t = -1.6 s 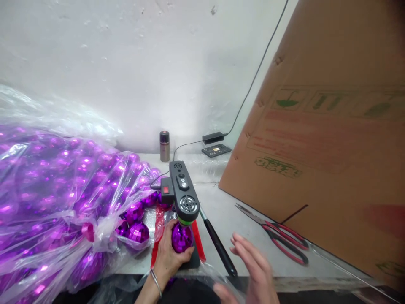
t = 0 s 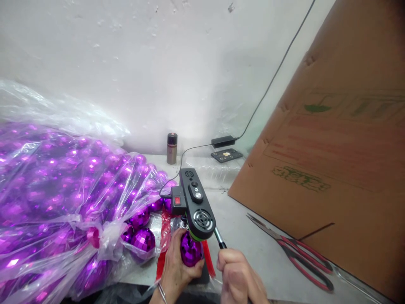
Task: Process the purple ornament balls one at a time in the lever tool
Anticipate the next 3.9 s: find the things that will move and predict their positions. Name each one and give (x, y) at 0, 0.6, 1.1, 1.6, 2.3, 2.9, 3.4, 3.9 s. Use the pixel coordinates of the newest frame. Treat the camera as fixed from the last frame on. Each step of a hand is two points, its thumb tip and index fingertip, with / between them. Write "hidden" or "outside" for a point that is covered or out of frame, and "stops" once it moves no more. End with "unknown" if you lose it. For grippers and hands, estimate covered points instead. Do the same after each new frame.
purple faceted ornament ball: (144, 241) (144, 241) (144, 241) (144, 241) (157, 234) (153, 225) (174, 248) (184, 246)
black-handled drill press lever: hidden (227, 258) (234, 259) (231, 261) (229, 262) (234, 257) stops
left hand: (195, 257)/(186, 231) (195, 256)/(184, 230) (193, 255)/(182, 229) (159, 256)/(165, 243) (153, 230)/(153, 216) (150, 220)/(147, 213) (172, 251)/(166, 235) (186, 258)/(173, 231)

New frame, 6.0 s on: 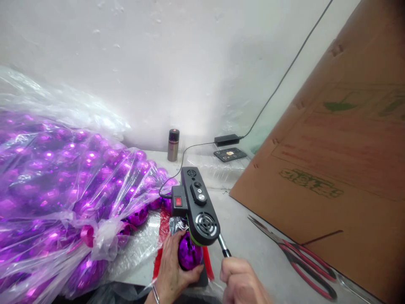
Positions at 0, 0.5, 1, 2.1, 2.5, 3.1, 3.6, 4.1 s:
purple faceted ornament ball: (138, 215) (138, 215) (138, 215) (138, 215) (145, 213) (158, 254) (162, 254) hidden
black-handled drill press lever: hidden hidden (230, 264) (237, 270) (238, 273) (241, 270) stops
left hand: (191, 262)/(183, 232) (192, 261)/(184, 233) (192, 259)/(183, 231) (157, 254)/(162, 237) (152, 213)/(146, 201) (157, 247)/(150, 229) (167, 262)/(163, 234) unknown

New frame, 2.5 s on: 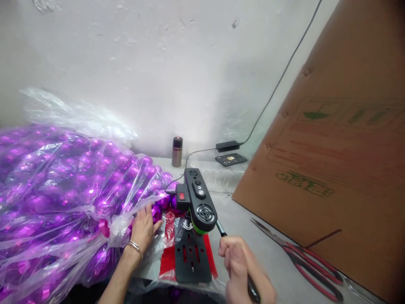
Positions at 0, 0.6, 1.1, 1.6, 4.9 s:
purple faceted ornament ball: (152, 214) (164, 249) (168, 252) hidden (195, 251)
left hand: (159, 215)/(153, 204) (163, 244)/(157, 229) (173, 262)/(169, 235) unknown
right hand: (232, 243)/(222, 266) (230, 235)/(223, 262) (232, 237)/(226, 265) (230, 233)/(226, 261) (236, 254)/(222, 281)

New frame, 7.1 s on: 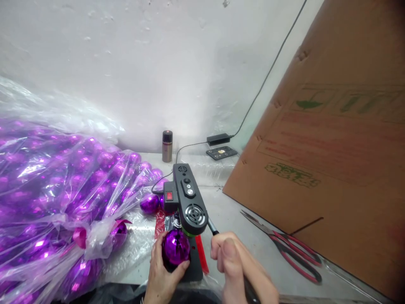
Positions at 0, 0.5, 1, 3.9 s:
purple faceted ornament ball: (176, 247) (180, 251) (169, 245) (185, 246)
left hand: (180, 256)/(164, 233) (184, 263)/(172, 235) (172, 250)/(159, 232) (189, 256)/(177, 231)

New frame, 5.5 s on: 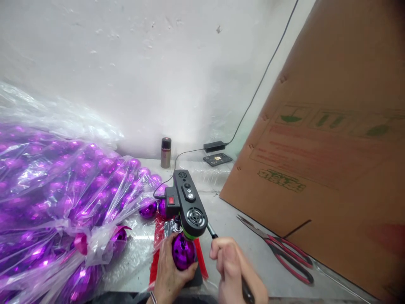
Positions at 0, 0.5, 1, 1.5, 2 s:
purple faceted ornament ball: (148, 209) (148, 209) (148, 209) (167, 248) (176, 252)

